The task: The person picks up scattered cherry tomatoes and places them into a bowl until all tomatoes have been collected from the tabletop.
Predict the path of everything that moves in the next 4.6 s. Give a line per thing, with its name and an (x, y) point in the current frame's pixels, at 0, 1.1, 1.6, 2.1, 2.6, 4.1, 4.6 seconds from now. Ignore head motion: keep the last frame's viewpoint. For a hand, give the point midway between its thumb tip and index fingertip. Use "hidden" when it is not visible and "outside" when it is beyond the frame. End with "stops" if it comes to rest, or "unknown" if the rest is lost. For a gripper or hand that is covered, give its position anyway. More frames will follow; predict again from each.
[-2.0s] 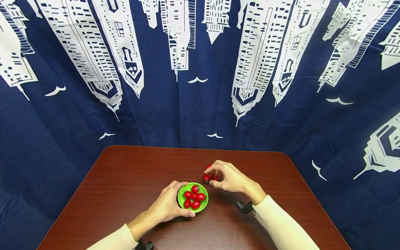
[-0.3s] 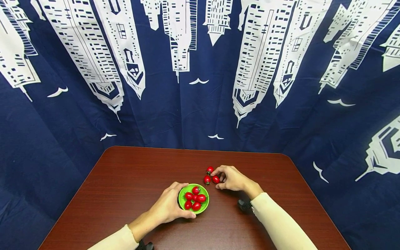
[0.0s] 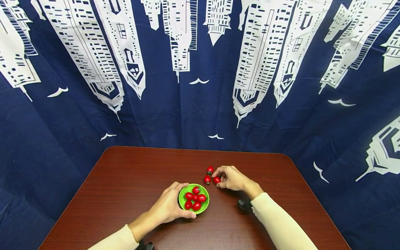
red cherry tomato: (217, 180) (217, 178) (217, 175) (213, 176) (207, 177) (192, 184) (190, 189)
right hand: (220, 182) (220, 179) (219, 177) (215, 176) (208, 179) (194, 186) (195, 185)

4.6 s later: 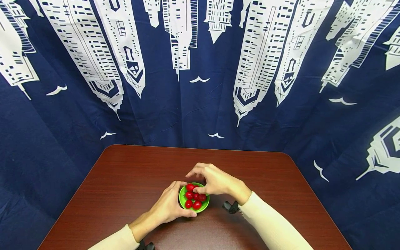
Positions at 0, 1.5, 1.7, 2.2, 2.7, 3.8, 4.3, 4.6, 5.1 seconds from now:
right hand: (195, 184) (209, 173) (211, 175) (212, 178) (212, 181) (213, 182) (213, 180) (211, 178) (208, 177)

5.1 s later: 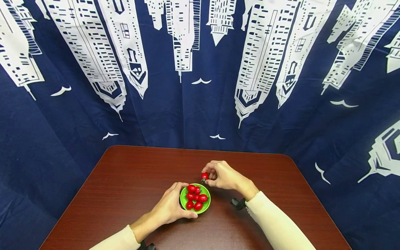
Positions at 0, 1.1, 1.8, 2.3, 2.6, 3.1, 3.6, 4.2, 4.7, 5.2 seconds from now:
red cherry tomato: (205, 176) (196, 182) (190, 189) (186, 199) stops
right hand: (209, 178) (200, 184) (194, 191) (192, 192) (194, 191) (196, 186) (199, 180) (205, 175) (211, 173) (213, 172)

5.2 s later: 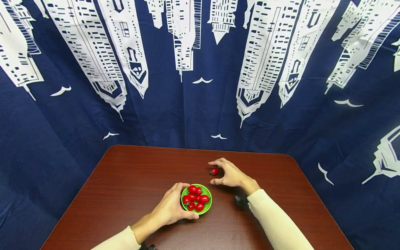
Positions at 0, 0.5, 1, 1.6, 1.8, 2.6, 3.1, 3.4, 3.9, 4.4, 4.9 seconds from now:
red cherry tomato: (214, 172) (214, 172) (215, 174) (214, 172) (214, 172) (208, 173) (203, 178) (200, 181) (198, 188) (196, 191) (196, 205)
right hand: (214, 173) (216, 174) (218, 175) (217, 174) (216, 174) (210, 175) (204, 180) (202, 183) (200, 191) stops

